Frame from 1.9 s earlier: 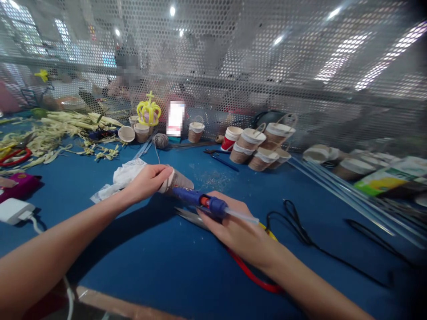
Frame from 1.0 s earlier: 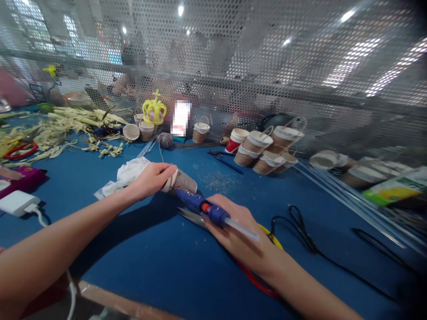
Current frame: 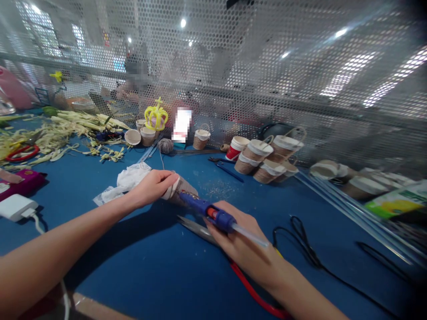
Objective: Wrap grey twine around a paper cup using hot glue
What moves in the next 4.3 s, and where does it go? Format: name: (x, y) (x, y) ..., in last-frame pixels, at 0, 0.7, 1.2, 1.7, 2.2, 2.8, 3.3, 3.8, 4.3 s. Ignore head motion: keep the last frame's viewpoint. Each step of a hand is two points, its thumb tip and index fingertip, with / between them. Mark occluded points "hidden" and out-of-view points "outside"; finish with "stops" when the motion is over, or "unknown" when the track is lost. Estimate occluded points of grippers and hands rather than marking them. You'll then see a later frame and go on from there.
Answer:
blue hot glue gun: (211, 213) (206, 219) (211, 214) (210, 216) (212, 213) (219, 207) (222, 204) (220, 204) (224, 201)
right hand: (210, 219)/(209, 222) (207, 222)/(206, 226) (207, 221)/(206, 224) (208, 219)/(208, 223) (208, 219)/(208, 222) (215, 209)/(213, 217) (216, 207)/(211, 212) (214, 209)/(211, 214) (217, 206)/(212, 211)

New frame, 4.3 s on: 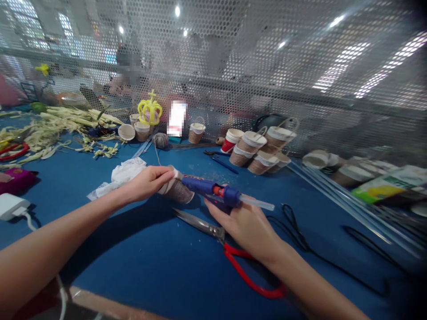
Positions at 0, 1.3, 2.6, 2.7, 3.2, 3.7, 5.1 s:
blue hot glue gun: (218, 191) (223, 187) (225, 186) (225, 185) (233, 163) (215, 169) hidden
grey twine strand: (157, 156) (157, 156) (157, 156) (157, 156) (157, 156) (157, 156) (169, 160)
left hand: (175, 173)/(171, 187) (174, 178)/(168, 187) (175, 178)/(168, 187) (175, 177)/(169, 187) (176, 176)/(169, 187) (176, 178)/(169, 189) (179, 189)/(172, 197)
right hand: (210, 197)/(205, 201) (213, 193)/(210, 198) (212, 193)/(213, 202) (211, 196)/(219, 211) (226, 167)/(227, 174) (213, 170)/(218, 177) (181, 162)/(180, 163)

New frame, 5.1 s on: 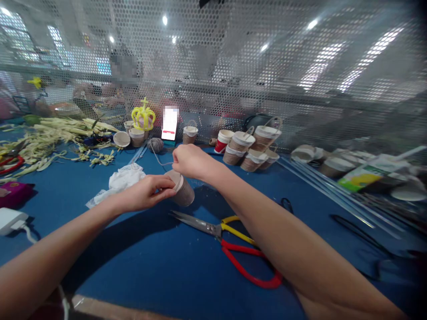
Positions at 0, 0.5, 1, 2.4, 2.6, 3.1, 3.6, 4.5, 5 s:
twine-wrapped paper cup: (181, 189) (182, 196) (185, 206) (191, 211) (193, 214) (183, 177) (180, 190) (173, 185) (173, 190)
grey twine strand: (164, 164) (188, 155) (192, 157) (177, 172) (174, 171) (160, 161) stops
left hand: (175, 191)/(169, 199) (173, 179)/(168, 190) (179, 184)/(172, 198) (178, 192)/(173, 204) (177, 189)/(171, 202) (165, 167)/(165, 181) (174, 172)/(166, 185) (171, 175)/(161, 186) (170, 176)/(163, 187)
right hand: (176, 165)/(175, 166) (192, 154)/(198, 162) (202, 152)/(206, 160) (185, 170)/(190, 178) (182, 172)/(187, 181) (182, 188)/(181, 177) (186, 203)/(182, 175) (206, 173)/(208, 163) (218, 178)/(218, 175)

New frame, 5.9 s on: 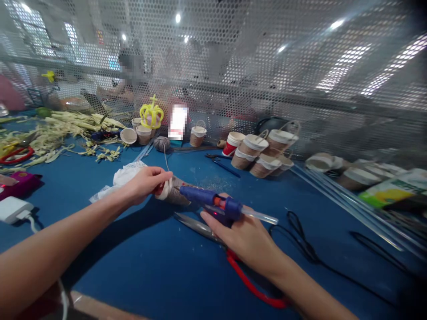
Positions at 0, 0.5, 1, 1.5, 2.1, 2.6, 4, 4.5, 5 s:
blue hot glue gun: (218, 203) (212, 208) (211, 210) (212, 208) (216, 204) (221, 200) (218, 206) (212, 212) (209, 216)
left hand: (172, 173)/(164, 183) (175, 174)/(166, 184) (174, 175)/(165, 185) (174, 175)/(166, 186) (177, 178)/(167, 189) (178, 179)/(168, 190) (178, 181)/(170, 192) (178, 180)/(169, 191) (177, 178)/(167, 189)
right hand: (207, 209)/(204, 213) (202, 214)/(205, 217) (204, 216)/(204, 218) (205, 212)/(209, 218) (207, 210)/(211, 216) (210, 206)/(206, 208) (212, 212)/(211, 217) (209, 218)/(210, 225) (207, 221)/(209, 227)

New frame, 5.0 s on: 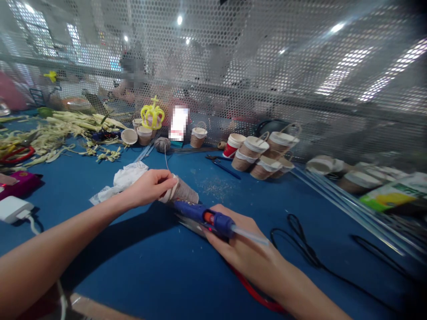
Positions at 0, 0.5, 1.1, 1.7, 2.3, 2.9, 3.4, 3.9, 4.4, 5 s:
twine-wrapped paper cup: (180, 191) (178, 196) (183, 199) (183, 197) (186, 194) (205, 228) (198, 220) (197, 235) (192, 236) (186, 228)
blue hot glue gun: (209, 218) (219, 207) (228, 197) (233, 170) (212, 177) (222, 177) stops
grey twine strand: (166, 161) (166, 161) (166, 161) (166, 161) (166, 161) (188, 171) (172, 174) (173, 179) (173, 178) (168, 173)
left hand: (178, 179)/(167, 191) (178, 181)/(171, 193) (180, 184)/(171, 195) (178, 184)/(170, 195) (179, 183)/(171, 193) (191, 210)/(182, 216) (189, 197)/(176, 208) (194, 215)/(183, 222) (194, 216)/(183, 224) (189, 201)/(178, 213)
right hand: (207, 223)/(209, 229) (211, 214)/(212, 220) (216, 207)/(214, 214) (225, 176)/(225, 184) (212, 172)/(214, 179) (201, 175)/(182, 182) (198, 179)/(194, 183) (190, 188)/(184, 214) (186, 186)/(191, 213) (186, 193)/(184, 196)

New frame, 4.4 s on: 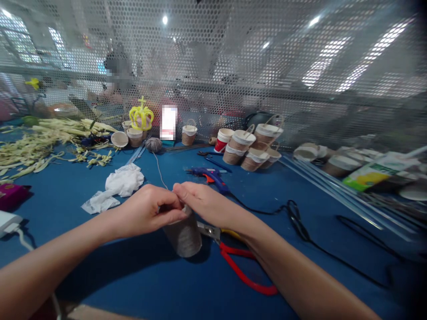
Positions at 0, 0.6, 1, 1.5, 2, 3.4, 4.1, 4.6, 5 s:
twine-wrapped paper cup: (183, 231) (177, 224) (178, 222) (173, 219) (178, 218) (181, 191) (174, 181) (174, 180) (184, 180)
grey twine strand: (161, 177) (157, 173) (159, 179) (164, 179) (161, 174) (155, 159) stops
left hand: (184, 212)/(174, 221) (179, 198)/(169, 210) (175, 198)/(162, 211) (176, 192)/(167, 206) (174, 191)/(162, 204) (170, 187)/(171, 188) (180, 192)/(180, 178) (181, 195)/(172, 174) (181, 208)/(179, 178)
right hand: (173, 183)/(182, 209) (175, 190)/(174, 193) (180, 187)/(179, 189) (184, 185)/(181, 187) (183, 184)/(183, 187) (183, 187)/(180, 191) (180, 183)/(173, 175) (170, 193)/(171, 176) (178, 182)/(176, 170)

